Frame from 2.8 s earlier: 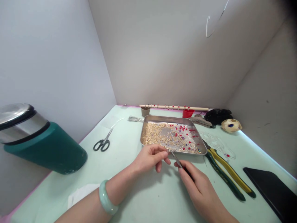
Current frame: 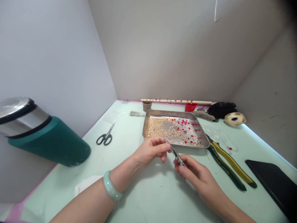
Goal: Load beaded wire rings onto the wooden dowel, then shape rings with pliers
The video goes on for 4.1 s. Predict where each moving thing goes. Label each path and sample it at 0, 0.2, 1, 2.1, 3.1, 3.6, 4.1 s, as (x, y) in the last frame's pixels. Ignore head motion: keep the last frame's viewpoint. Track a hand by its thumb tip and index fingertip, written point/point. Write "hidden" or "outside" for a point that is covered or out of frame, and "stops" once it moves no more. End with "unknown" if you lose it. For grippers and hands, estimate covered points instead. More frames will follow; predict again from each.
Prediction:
small dark needle-nose pliers: (179, 159) (184, 156) (183, 158) (184, 158) (184, 158) (183, 161) (183, 161)
left hand: (171, 146)/(170, 148) (169, 141)/(168, 146) (172, 143)/(171, 148) (170, 145)/(174, 152) (170, 146)/(169, 153) (169, 150)/(166, 156) (169, 151)/(166, 156)
right hand: (179, 165)/(175, 166) (182, 161)/(177, 159) (181, 161)/(179, 161) (181, 162)/(179, 162) (182, 161)/(177, 159) (181, 166)/(177, 163) (181, 165)/(177, 159)

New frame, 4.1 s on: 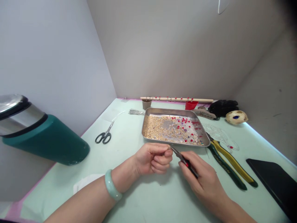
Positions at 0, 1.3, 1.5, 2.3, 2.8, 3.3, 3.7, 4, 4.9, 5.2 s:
left hand: (169, 150)/(165, 155) (170, 147)/(172, 151) (169, 148)/(172, 151) (169, 144)/(172, 146) (170, 144)/(171, 150) (168, 144)/(169, 150) (168, 142)/(171, 150) (171, 143)/(171, 149) (171, 144)/(174, 145) (171, 146)/(175, 145)
right hand: (181, 164)/(176, 158) (178, 162)/(171, 161) (177, 162)/(172, 164) (178, 159)/(174, 157) (179, 162)/(175, 158) (179, 163)/(176, 159) (180, 163)/(176, 158) (180, 162)/(177, 158) (179, 162)/(175, 158) (179, 162)/(174, 158)

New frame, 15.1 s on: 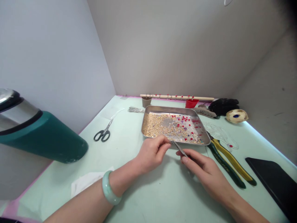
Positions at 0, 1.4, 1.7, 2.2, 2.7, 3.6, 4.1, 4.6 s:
small dark needle-nose pliers: (185, 155) (185, 155) (186, 155) (186, 155) (186, 154) (191, 152) (188, 155) (187, 156)
small beaded wire ring: (172, 142) (171, 143) (171, 141) (171, 141) (171, 141) (170, 142) (172, 148) (172, 146)
left hand: (170, 145)/(169, 148) (173, 144)/(169, 149) (171, 140)/(173, 147) (173, 142)/(173, 148) (172, 143)/(172, 148) (171, 145)/(171, 152) (172, 149)/(172, 156) (172, 149)/(172, 153)
right hand: (183, 157)/(177, 152) (183, 159)/(179, 154) (184, 157)/(179, 153) (183, 157)/(179, 153) (185, 157)/(180, 152) (191, 156)/(183, 148) (190, 159)/(182, 151) (187, 160)/(179, 155)

